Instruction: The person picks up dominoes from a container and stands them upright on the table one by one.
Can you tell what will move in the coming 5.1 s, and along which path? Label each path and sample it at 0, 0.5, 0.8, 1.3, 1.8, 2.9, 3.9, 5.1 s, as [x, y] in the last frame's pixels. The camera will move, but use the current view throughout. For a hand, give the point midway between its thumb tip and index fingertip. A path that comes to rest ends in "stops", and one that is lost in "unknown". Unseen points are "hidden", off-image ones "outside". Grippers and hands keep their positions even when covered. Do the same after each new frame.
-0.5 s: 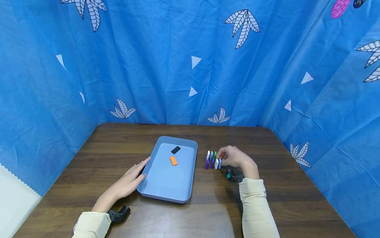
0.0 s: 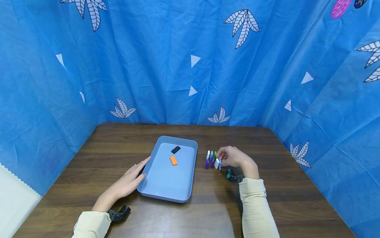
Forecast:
white domino: [217, 163] [217, 163] [217, 163] [217, 163] [217, 163] [212, 166] [212, 169] [218, 177]
purple domino: [213, 163] [213, 163] [213, 163] [213, 163] [213, 163] [205, 163] [206, 168] [211, 162]
right hand: [221, 163] [218, 164] [218, 165] [218, 165] [218, 164] [205, 168] [205, 170] [210, 164]

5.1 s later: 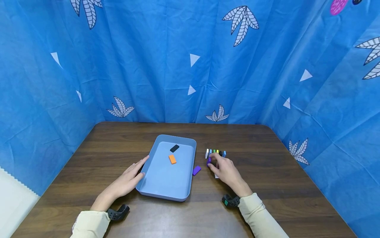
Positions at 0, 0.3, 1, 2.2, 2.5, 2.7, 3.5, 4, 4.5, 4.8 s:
purple domino: [197, 171] [197, 171] [195, 169] [200, 167] [203, 163] [207, 159] [212, 160] [210, 160] stops
right hand: [209, 163] [207, 162] [198, 169] [197, 169] [200, 166] [204, 162] [210, 162] [209, 162] [212, 164] [218, 167]

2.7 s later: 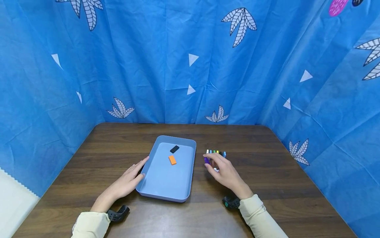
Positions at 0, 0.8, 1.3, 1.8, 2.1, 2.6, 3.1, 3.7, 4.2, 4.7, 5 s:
light blue domino: [224, 166] [224, 166] [224, 166] [224, 166] [222, 166] [223, 166] [217, 163] [213, 163] stops
right hand: [204, 163] [210, 162] [209, 163] [212, 164] [219, 168] [220, 165] [216, 164] [214, 163] [215, 164] [216, 177] [218, 179]

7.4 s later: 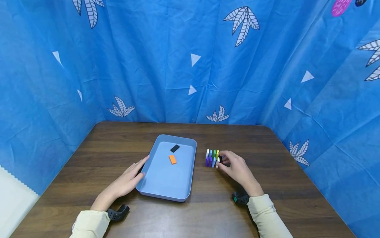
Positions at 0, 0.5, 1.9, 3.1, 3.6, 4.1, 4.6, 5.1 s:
right hand: [218, 161] [213, 158] [173, 156] [174, 160] [173, 157] stops

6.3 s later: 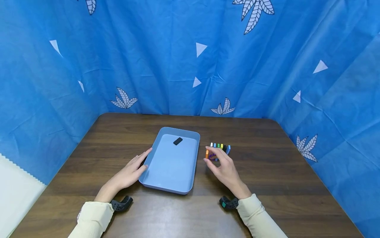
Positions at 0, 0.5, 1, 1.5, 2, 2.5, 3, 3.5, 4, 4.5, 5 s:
orange domino: [207, 154] [222, 149] [227, 153] [226, 156] stops
right hand: [206, 156] [221, 150] [227, 154] [225, 158] [225, 158] [226, 158] [223, 153] [205, 146] [183, 145] [176, 144] [177, 148]

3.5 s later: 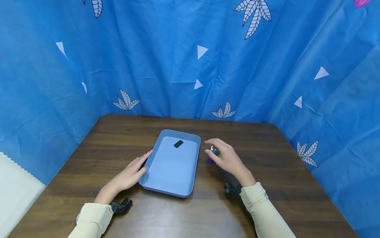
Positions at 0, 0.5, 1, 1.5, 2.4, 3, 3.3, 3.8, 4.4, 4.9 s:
black domino: [178, 143] [178, 143] [177, 146] [178, 149] [177, 149] [183, 150] [187, 155] [198, 160] [217, 155] [232, 151]
right hand: [205, 149] [182, 146] [176, 146] [177, 150] [173, 150] [179, 151] [184, 156] [196, 162] [216, 157] [231, 153]

